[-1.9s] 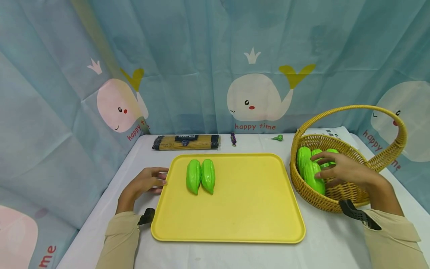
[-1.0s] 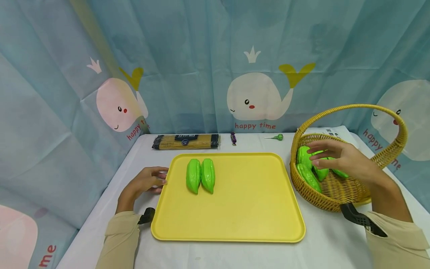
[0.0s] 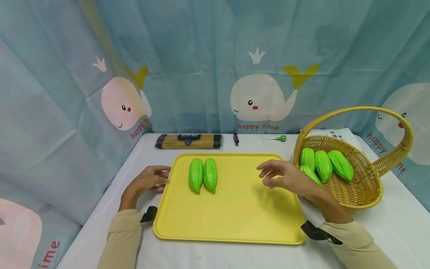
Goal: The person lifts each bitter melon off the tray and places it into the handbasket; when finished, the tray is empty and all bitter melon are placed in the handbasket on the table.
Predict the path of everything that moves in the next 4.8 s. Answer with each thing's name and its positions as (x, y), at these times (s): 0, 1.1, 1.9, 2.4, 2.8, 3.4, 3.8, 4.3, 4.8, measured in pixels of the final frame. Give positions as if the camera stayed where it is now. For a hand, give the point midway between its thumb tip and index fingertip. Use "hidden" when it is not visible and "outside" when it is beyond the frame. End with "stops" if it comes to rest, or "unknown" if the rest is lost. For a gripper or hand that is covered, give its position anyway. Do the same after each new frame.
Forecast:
green bitter melon: (210, 175) (210, 175) (212, 179) (220, 183) (233, 183) (271, 177) (299, 170) (322, 166) (329, 169)
right hand: (257, 178) (212, 171) (203, 172) (209, 174) (224, 171) (262, 165) (292, 155) (316, 150) (325, 155)

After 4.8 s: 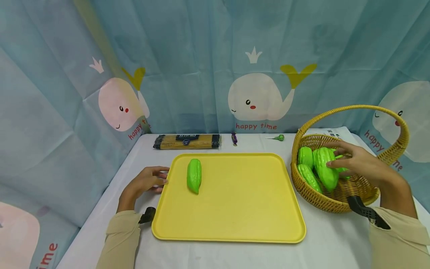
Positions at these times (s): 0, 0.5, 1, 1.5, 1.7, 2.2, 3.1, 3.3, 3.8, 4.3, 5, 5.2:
green bitter melon: (327, 168) (327, 175) (328, 178) stops
right hand: (322, 154) (322, 162) (322, 164) (329, 153) (328, 147) (307, 145) (246, 171) (235, 177) (212, 176) (195, 171) (184, 172) (184, 174)

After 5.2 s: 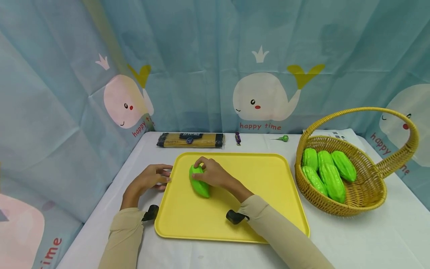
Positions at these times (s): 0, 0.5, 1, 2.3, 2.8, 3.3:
green bitter melon: (200, 181) (211, 184) (234, 184) (317, 171) (349, 168) (353, 175)
right hand: (188, 173) (200, 172) (225, 171) (314, 156) (345, 151) (350, 160)

